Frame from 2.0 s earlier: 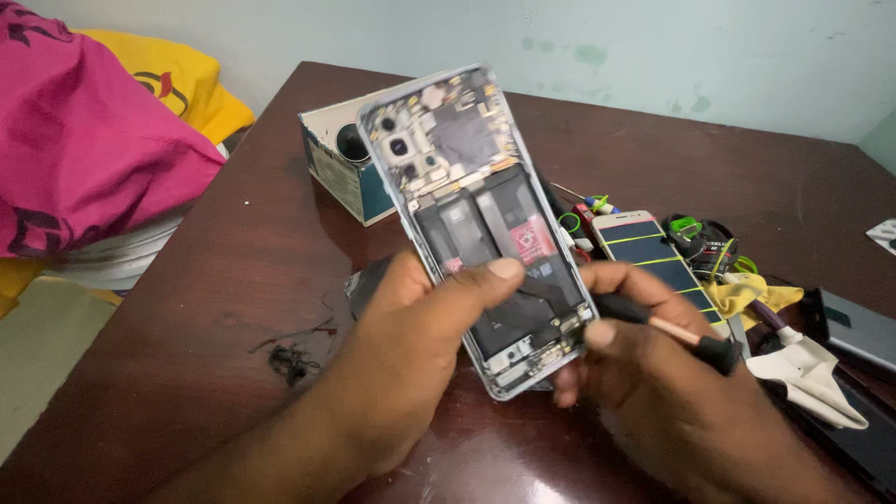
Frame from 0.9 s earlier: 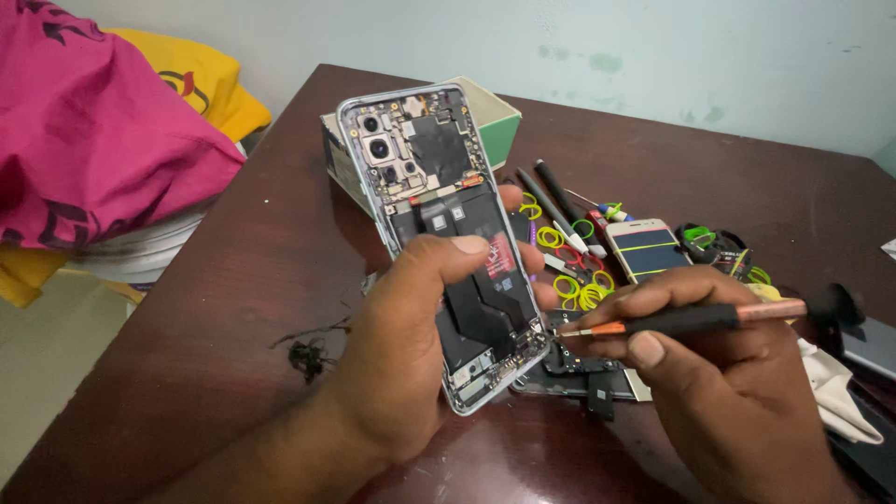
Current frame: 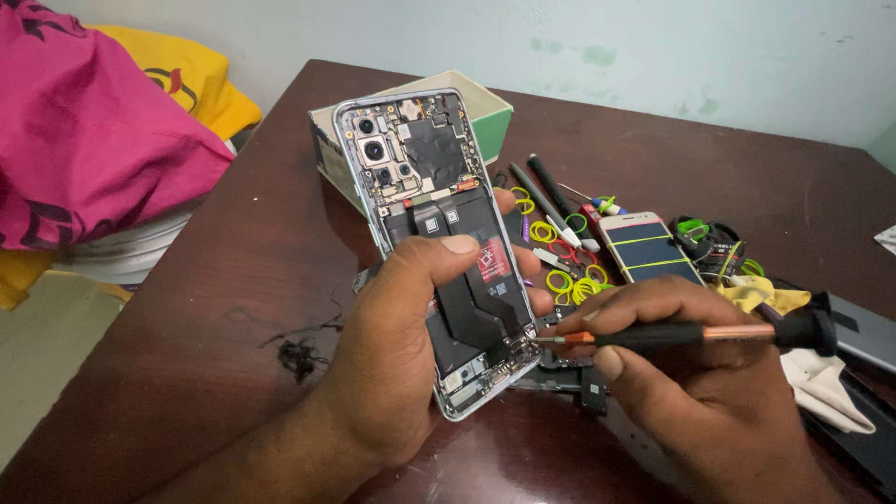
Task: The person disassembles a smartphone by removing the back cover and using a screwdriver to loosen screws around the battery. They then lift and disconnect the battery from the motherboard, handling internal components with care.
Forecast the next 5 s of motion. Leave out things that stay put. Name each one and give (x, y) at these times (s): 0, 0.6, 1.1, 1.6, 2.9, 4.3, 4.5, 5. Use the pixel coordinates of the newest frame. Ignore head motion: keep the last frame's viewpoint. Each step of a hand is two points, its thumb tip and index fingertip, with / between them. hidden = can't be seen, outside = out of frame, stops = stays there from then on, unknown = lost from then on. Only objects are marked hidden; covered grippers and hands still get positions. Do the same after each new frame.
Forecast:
opened smartphone with exposed battery: (441, 251) (437, 255) (438, 255) (439, 256) (441, 264) (444, 269) (449, 267) (441, 254)
black and orange precision screwdriver: (678, 335) (664, 338) (650, 330) (647, 328) (640, 415) (655, 395) (739, 323) (689, 372)
left hand: (453, 242)/(507, 205) (446, 245)/(503, 228) (441, 244)/(502, 218) (440, 243)/(508, 214) (444, 235)/(514, 250) (453, 233)/(506, 226) (445, 240)/(504, 242) (450, 237)/(504, 210)
right hand: (609, 364)/(597, 332) (588, 368)/(582, 341) (585, 358)/(580, 331) (589, 355)/(581, 332) (563, 386)/(547, 352) (582, 356)/(571, 348) (695, 277)/(647, 338) (600, 369)/(626, 340)

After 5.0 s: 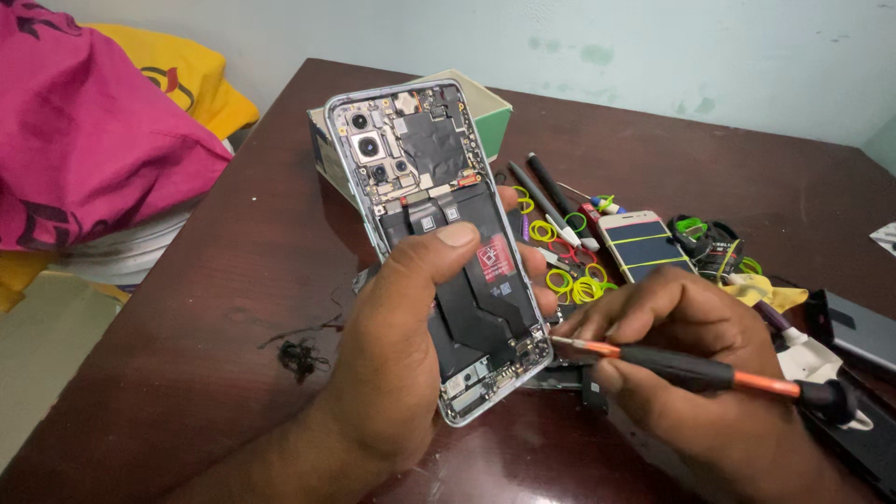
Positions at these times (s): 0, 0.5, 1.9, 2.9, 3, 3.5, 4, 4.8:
black and orange precision screwdriver: (693, 370) (686, 373) (661, 403) (646, 411) (645, 411) (643, 408) (650, 407) (640, 397)
left hand: (452, 233)/(507, 206) (459, 233)/(512, 206) (458, 233)/(497, 208) (473, 256)/(497, 219) (473, 255)/(500, 218) (472, 257)/(502, 228) (444, 229)/(493, 211) (461, 234)/(513, 224)
right hand: (603, 367)/(630, 338) (595, 373)/(623, 350) (575, 381)/(604, 360) (561, 386)/(594, 378) (560, 384)/(591, 378) (560, 389)/(585, 377) (573, 368)/(566, 345) (551, 371)/(559, 353)

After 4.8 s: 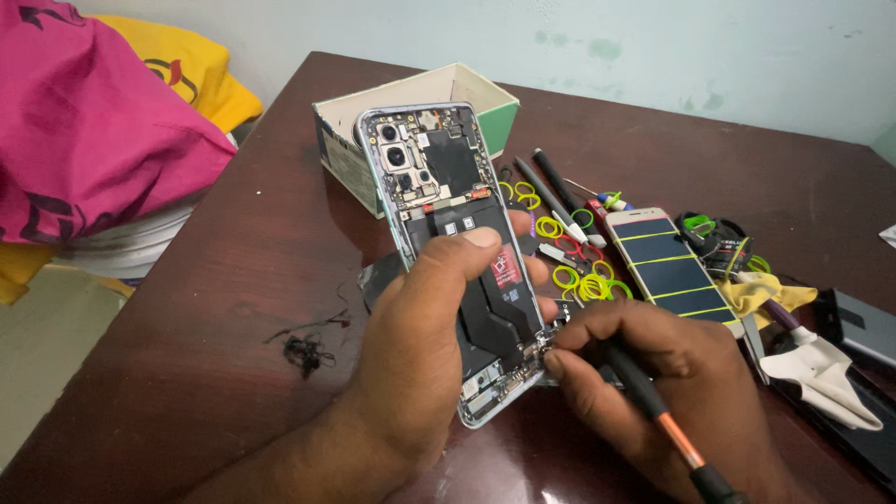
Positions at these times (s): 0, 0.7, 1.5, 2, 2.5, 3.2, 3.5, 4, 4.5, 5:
opened smartphone with exposed battery: (456, 260) (466, 269) (466, 271) (468, 268) (469, 269) (472, 261) (479, 261) (483, 264) (479, 264) (463, 256)
black and orange precision screwdriver: (647, 398) (649, 405) (655, 404) (664, 398) (662, 403) (686, 368) (695, 367) (693, 368) (759, 341) (717, 363)
left hand: (472, 234)/(522, 225) (481, 238)/(531, 233) (476, 237)/(534, 237) (474, 237)/(532, 230) (477, 238)/(536, 229) (482, 244)/(547, 228) (493, 252)/(558, 228) (494, 252)/(559, 232) (475, 236)/(555, 224) (438, 216)/(539, 200)
right hand: (558, 371)/(566, 353) (558, 374)/(561, 352) (565, 370)/(560, 353) (586, 367)/(568, 344) (579, 380)/(572, 347) (595, 344)/(590, 334) (597, 344)/(586, 344) (599, 340)/(584, 349) (676, 342)/(696, 303) (643, 378)/(663, 340)

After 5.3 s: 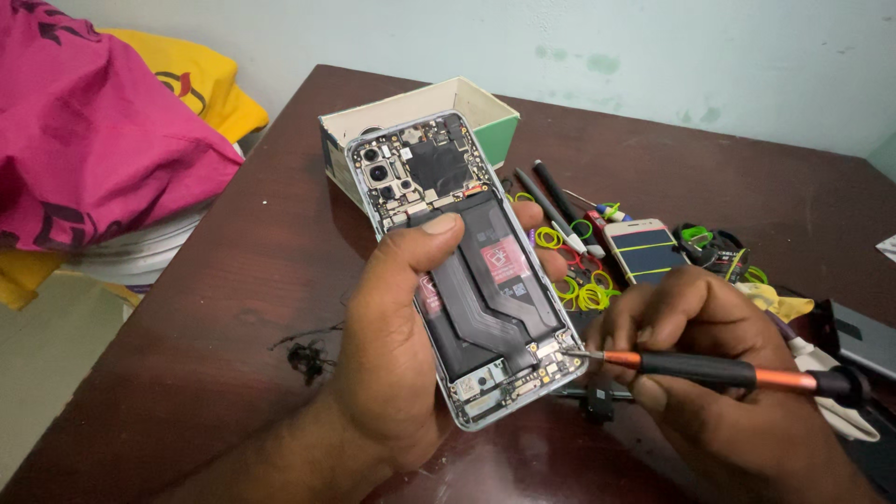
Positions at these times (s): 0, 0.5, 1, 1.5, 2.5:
opened smartphone with exposed battery: (463, 266) (462, 267) (451, 270) (458, 276) (445, 264)
black and orange precision screwdriver: (707, 371) (711, 384) (687, 401) (697, 406) (694, 398)
left hand: (438, 219)/(534, 209) (443, 223)/(528, 216) (428, 220)/(507, 216) (431, 226)/(513, 223) (453, 241)/(499, 214)
right hand: (633, 384)/(663, 344) (633, 387)/(662, 351) (601, 385)/(644, 362) (610, 383)/(653, 363) (605, 373)/(636, 361)

